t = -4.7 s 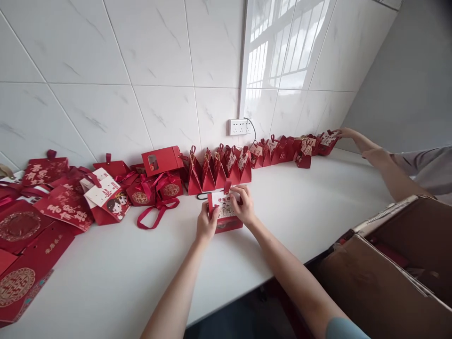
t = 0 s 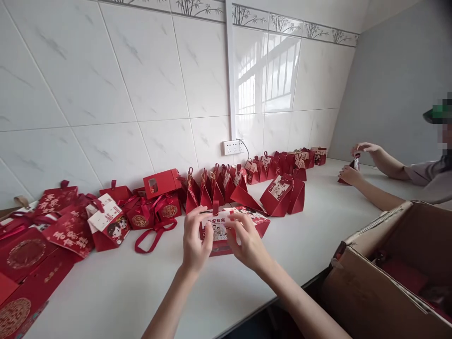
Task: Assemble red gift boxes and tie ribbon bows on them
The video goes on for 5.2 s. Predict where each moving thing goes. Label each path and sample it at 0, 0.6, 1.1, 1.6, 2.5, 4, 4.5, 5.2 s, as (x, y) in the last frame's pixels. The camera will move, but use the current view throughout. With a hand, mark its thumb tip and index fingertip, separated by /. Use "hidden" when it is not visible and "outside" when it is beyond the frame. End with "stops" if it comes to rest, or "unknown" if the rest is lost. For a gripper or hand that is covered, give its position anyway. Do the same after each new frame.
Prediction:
red window gift box with white flap: (220, 234) (206, 243) (206, 249) (208, 248) (210, 248) (208, 246) stops
left hand: (209, 225)/(213, 219) (195, 220)/(199, 216) (197, 225)/(205, 220) (200, 228)/(206, 217) (203, 226)/(208, 219) (204, 227)/(208, 221) (203, 228)/(209, 220) (203, 228)/(204, 217)
right hand: (231, 233)/(224, 229) (206, 223)/(200, 220) (210, 229)/(205, 224) (211, 226)/(208, 226) (212, 224)/(208, 223) (212, 225)/(211, 229) stops

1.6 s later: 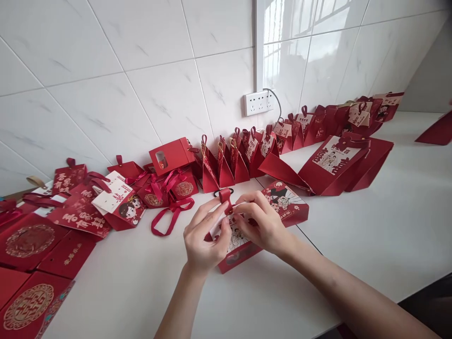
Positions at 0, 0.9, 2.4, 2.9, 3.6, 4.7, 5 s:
red window gift box with white flap: (236, 242) (240, 243) (239, 244) (239, 244) (239, 244) (123, 230) (103, 244)
left hand: (224, 216)/(232, 204) (227, 215)/(234, 206) (229, 216)/(236, 208) (229, 218)/(237, 207) (228, 218)/(228, 202) (137, 237)/(114, 238) (133, 246)/(84, 254)
right hand: (239, 214)/(236, 215) (241, 212)/(236, 211) (241, 213)/(240, 219) (241, 216)/(238, 217) (242, 212)/(240, 219) (246, 214)/(245, 190) (236, 218)/(231, 216)

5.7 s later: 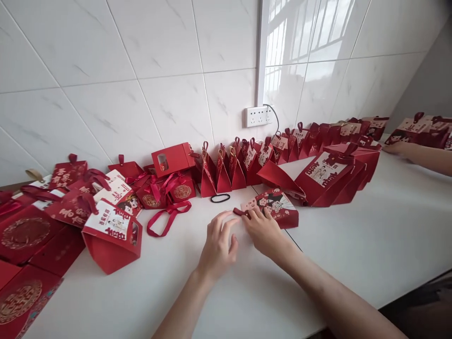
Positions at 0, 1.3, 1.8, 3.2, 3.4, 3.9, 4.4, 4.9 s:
red gift box with cartoon wedding couple: (275, 209) (227, 239) (225, 249) (228, 256) stops
left hand: (230, 235)/(239, 221) (216, 227)/(206, 221) (216, 225)/(206, 225) (218, 227)/(218, 224) (218, 228)/(223, 224) (219, 230)/(224, 213) stops
right hand: (257, 234)/(244, 219) (237, 216)/(234, 208) (233, 224)/(231, 224) (230, 229)/(226, 230) (230, 228)/(227, 230) (230, 226)/(228, 228) stops

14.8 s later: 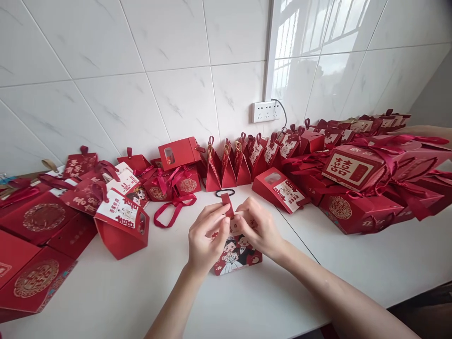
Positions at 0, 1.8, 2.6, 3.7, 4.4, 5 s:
red gift box with cartoon wedding couple: (236, 248) (241, 205) (53, 242) (88, 241) stops
red window gift box with white flap: (280, 190) (280, 190) (283, 193) (222, 223) (243, 233) (223, 246)
left hand: (227, 218)/(231, 205) (218, 221)/(191, 192) (70, 243)/(26, 259) (214, 211)/(211, 203) (239, 238)/(235, 226) (224, 224)/(210, 228)
right hand: (238, 214)/(240, 220) (258, 190)/(253, 191) (256, 194)/(255, 190) (247, 212)/(233, 212) (248, 207)/(250, 211) (237, 224)/(234, 221)

